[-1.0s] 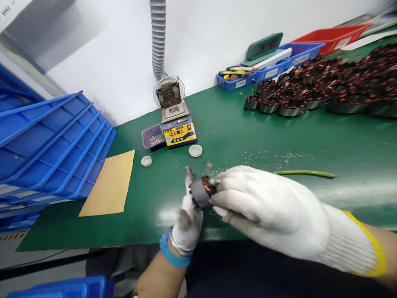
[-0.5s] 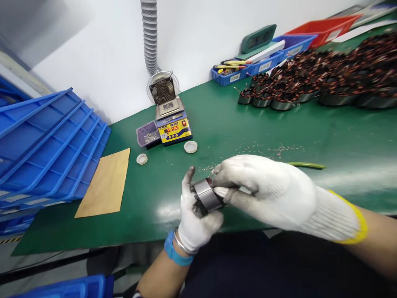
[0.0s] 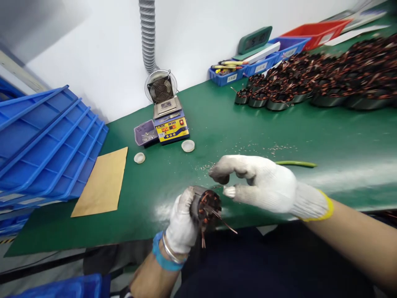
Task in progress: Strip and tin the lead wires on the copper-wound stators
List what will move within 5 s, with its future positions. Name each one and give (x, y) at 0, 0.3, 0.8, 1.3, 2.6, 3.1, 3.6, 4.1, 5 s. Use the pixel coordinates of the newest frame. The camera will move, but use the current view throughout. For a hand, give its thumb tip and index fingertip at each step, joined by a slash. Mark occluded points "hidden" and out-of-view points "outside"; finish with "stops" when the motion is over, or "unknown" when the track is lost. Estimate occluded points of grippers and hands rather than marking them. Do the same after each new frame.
copper-wound stator: (207, 208) (204, 204) (194, 198) (191, 200) (185, 190) (191, 204) (188, 196) (185, 189) (186, 188)
left hand: (193, 181)/(208, 199) (222, 206)/(212, 199) (207, 192)/(200, 190) (192, 181)/(198, 200) (188, 182)/(190, 184) (148, 193)/(200, 180) unknown
right hand: (216, 186)/(213, 178) (218, 184)/(216, 188) (229, 183)/(217, 167) (261, 146)/(262, 152) (214, 191)/(207, 190) (213, 184)/(213, 189) (212, 185)/(214, 197) (205, 191)/(210, 202) (213, 187)/(200, 176)

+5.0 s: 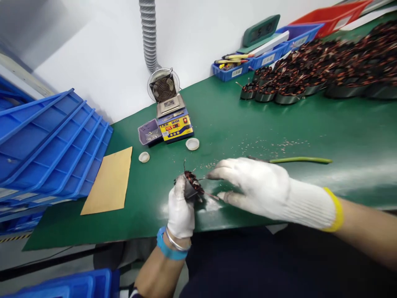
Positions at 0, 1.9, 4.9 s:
copper-wound stator: (192, 187) (205, 202) (241, 209)
left hand: (183, 171)/(197, 180) (229, 216)/(208, 177) (224, 220)/(208, 217)
right hand: (219, 186)/(206, 175) (218, 198)/(221, 209) (242, 216)/(225, 190)

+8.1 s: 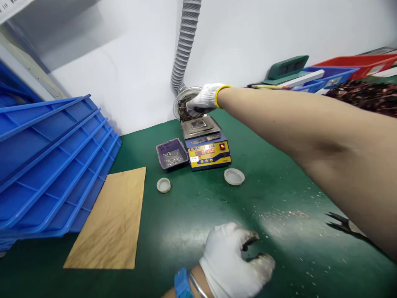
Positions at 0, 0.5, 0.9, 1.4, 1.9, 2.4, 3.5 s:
copper-wound stator: (195, 108) (198, 104) (223, 143) (313, 282) (308, 295) outside outside
green-handled cutting pliers: (349, 226) (349, 226) (349, 226) (349, 226) (340, 238) (331, 251) (314, 258)
left hand: (275, 265)/(257, 245) (272, 264)/(257, 245) (286, 266)/(252, 224) outside/(309, 270) outside/(297, 271) outside/(303, 272) unknown
right hand: (183, 109)/(195, 108) (188, 103)/(199, 103) unknown

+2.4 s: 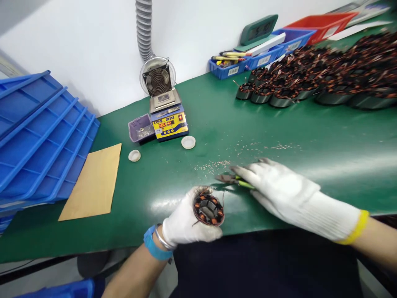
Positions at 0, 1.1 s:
green-handled cutting pliers: (241, 181) (234, 188)
left hand: (229, 239)/(212, 192) (237, 243)/(226, 184)
right hand: (253, 180)/(232, 167) (244, 192)/(225, 173)

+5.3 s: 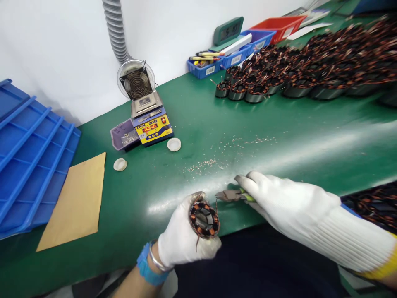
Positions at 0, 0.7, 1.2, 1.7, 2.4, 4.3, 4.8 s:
copper-wound stator: hidden (204, 220) (203, 206) (220, 195) (348, 216) hidden hidden
green-handled cutting pliers: hidden hidden (245, 172) (278, 166) stops

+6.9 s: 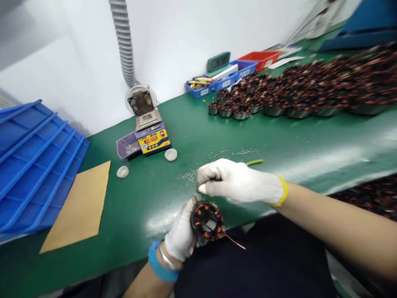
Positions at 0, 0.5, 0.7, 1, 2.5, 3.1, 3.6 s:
copper-wound stator: (207, 220) (202, 218) (190, 213) (210, 209) (214, 242) (212, 234) (201, 214)
left hand: (194, 193)/(207, 208) (193, 205)/(210, 212) (161, 190)/(184, 193) (164, 200)/(193, 194) (209, 198)/(218, 216) (213, 196)/(208, 216) (175, 181)/(189, 201)
right hand: (195, 191)/(201, 196) (184, 199)/(196, 196) (190, 199)/(196, 196) (204, 194)/(210, 196) (223, 206)/(212, 201) (224, 207)/(226, 214) (208, 204)/(213, 209)

